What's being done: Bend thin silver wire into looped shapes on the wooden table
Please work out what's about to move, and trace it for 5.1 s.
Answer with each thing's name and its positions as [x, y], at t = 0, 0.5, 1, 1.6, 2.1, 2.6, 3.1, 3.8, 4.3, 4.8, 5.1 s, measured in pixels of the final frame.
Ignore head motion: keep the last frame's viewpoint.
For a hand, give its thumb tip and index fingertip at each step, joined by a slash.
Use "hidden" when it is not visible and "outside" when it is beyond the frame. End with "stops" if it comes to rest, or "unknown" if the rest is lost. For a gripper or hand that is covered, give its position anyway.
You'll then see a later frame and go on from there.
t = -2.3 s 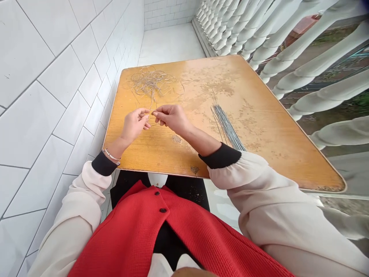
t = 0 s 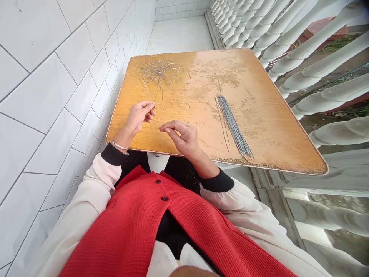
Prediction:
thin silver wire: [153, 104] [151, 104] [146, 105] [143, 104] [148, 111] [138, 103] [137, 104] [156, 97] [145, 101] [151, 111] [155, 112]
left hand: [158, 100]/[155, 110] [155, 100]/[157, 108] [162, 107]/[161, 112] [162, 108]/[161, 115] [163, 111]/[163, 117] [160, 108]/[160, 114] [159, 108]/[159, 114] [159, 106]/[157, 111] [153, 105]/[150, 110] [156, 111]/[154, 114] [160, 120]/[157, 122]
right hand: [165, 126]/[161, 131] [166, 113]/[165, 121] [162, 117]/[165, 125] [168, 115]/[167, 123] [170, 118]/[169, 124] [170, 114]/[165, 122] [162, 121]/[164, 128] [160, 126]/[165, 131] [175, 119]/[171, 123] [174, 119]/[171, 118] [170, 113]/[166, 118]

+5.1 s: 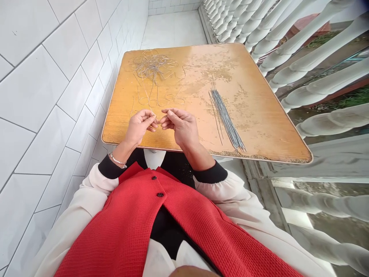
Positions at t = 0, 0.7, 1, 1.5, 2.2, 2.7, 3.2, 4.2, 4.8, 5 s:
thin silver wire: [150, 108] [149, 101] [152, 102] [153, 109] [161, 112] [157, 103] [155, 116] [153, 124] [157, 119] [157, 119]
left hand: [156, 116]/[153, 118] [154, 110]/[155, 117] [154, 110]/[155, 117] [156, 114]/[151, 128] [163, 115]/[156, 126] [159, 110]/[152, 120] [153, 120]/[154, 115] [150, 114]/[148, 115] [150, 115]/[153, 121] [150, 116]/[153, 121]
right hand: [165, 109]/[162, 114] [158, 112]/[154, 116] [159, 113]/[159, 118] [161, 120]/[169, 126] [156, 124]/[163, 128] [157, 120]/[158, 123] [158, 118]/[154, 122] [157, 122]/[156, 126] [155, 117]/[154, 123] [155, 118]/[154, 123]

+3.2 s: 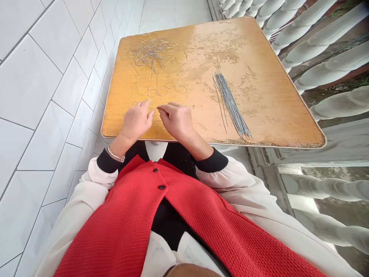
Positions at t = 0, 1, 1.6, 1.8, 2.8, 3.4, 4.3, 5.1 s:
thin silver wire: [155, 107] [152, 115] [157, 110] [156, 110] [156, 113] [156, 113] [157, 112] [152, 115]
left hand: [152, 112]/[153, 106] [149, 105]/[147, 107] [149, 106]/[152, 112] [149, 107]/[152, 112] [148, 104]/[151, 99] [151, 105]/[154, 109] [152, 115]/[157, 113] [149, 114]/[151, 115]
right hand: [157, 109]/[154, 113] [157, 113]/[155, 117] [154, 108]/[154, 114] [154, 109]/[153, 115] [161, 106]/[160, 109] [154, 113]/[154, 116] [154, 110]/[155, 116] [151, 115]/[151, 120]

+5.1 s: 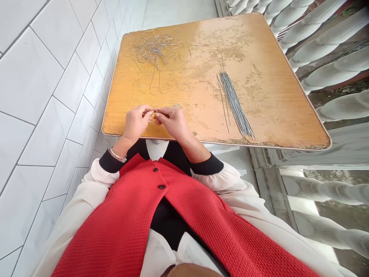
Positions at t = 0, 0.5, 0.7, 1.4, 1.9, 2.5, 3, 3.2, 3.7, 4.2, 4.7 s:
thin silver wire: [154, 112] [155, 110] [168, 98] [155, 107] [154, 115] [158, 117] [159, 123] [158, 122] [158, 120] [158, 111] [157, 107]
left hand: [150, 112]/[153, 113] [152, 107]/[153, 110] [153, 103]/[155, 111] [153, 111]/[152, 114] [152, 114]/[152, 118] [151, 117]/[151, 121] [153, 122]/[154, 125] [154, 122]/[154, 125] [156, 123]/[156, 126] [157, 113]/[157, 114] [155, 115]/[155, 115]
right hand: [153, 113]/[153, 117] [155, 110]/[156, 115] [158, 110]/[158, 116] [159, 110]/[156, 116] [156, 114]/[155, 121] [156, 103]/[157, 107] [149, 110]/[157, 114] [151, 107]/[156, 110] [153, 103]/[157, 106] [153, 102]/[157, 106] [155, 94]/[160, 99]

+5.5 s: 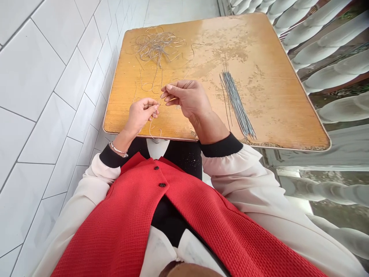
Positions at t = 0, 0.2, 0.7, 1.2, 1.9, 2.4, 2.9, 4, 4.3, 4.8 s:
thin silver wire: [155, 112] [156, 111] [154, 109] [156, 107] [154, 108] [155, 108] [148, 98] [148, 100] [152, 101] [150, 101]
left hand: [159, 106]/[157, 107] [159, 106]/[157, 107] [158, 102]/[155, 104] [156, 108]/[155, 106] [154, 108]/[155, 106] [155, 109]/[157, 107] [149, 98]/[150, 98] [150, 104]/[147, 108] [152, 106]/[149, 110] [155, 104]/[152, 111]
right hand: [159, 86]/[163, 93] [159, 84]/[163, 91] [156, 76]/[161, 88] [153, 84]/[157, 89] [148, 90]/[155, 94] [158, 81]/[158, 87] [152, 98]/[154, 106] [154, 102]/[159, 110] [153, 103]/[159, 112] [152, 107]/[156, 113]

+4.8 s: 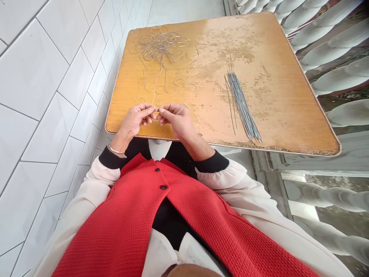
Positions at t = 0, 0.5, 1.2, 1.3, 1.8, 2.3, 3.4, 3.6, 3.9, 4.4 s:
left hand: [158, 104]/[154, 112] [157, 109]/[153, 115] [156, 104]/[156, 110] [157, 107]/[157, 111] [152, 112]/[153, 113] [149, 106]/[152, 110] stops
right hand: [154, 108]/[158, 114] [160, 109]/[158, 114] [160, 107]/[159, 112] [161, 108]/[160, 112] [160, 109]/[154, 109] [160, 109]/[154, 110] [159, 103]/[154, 107] stops

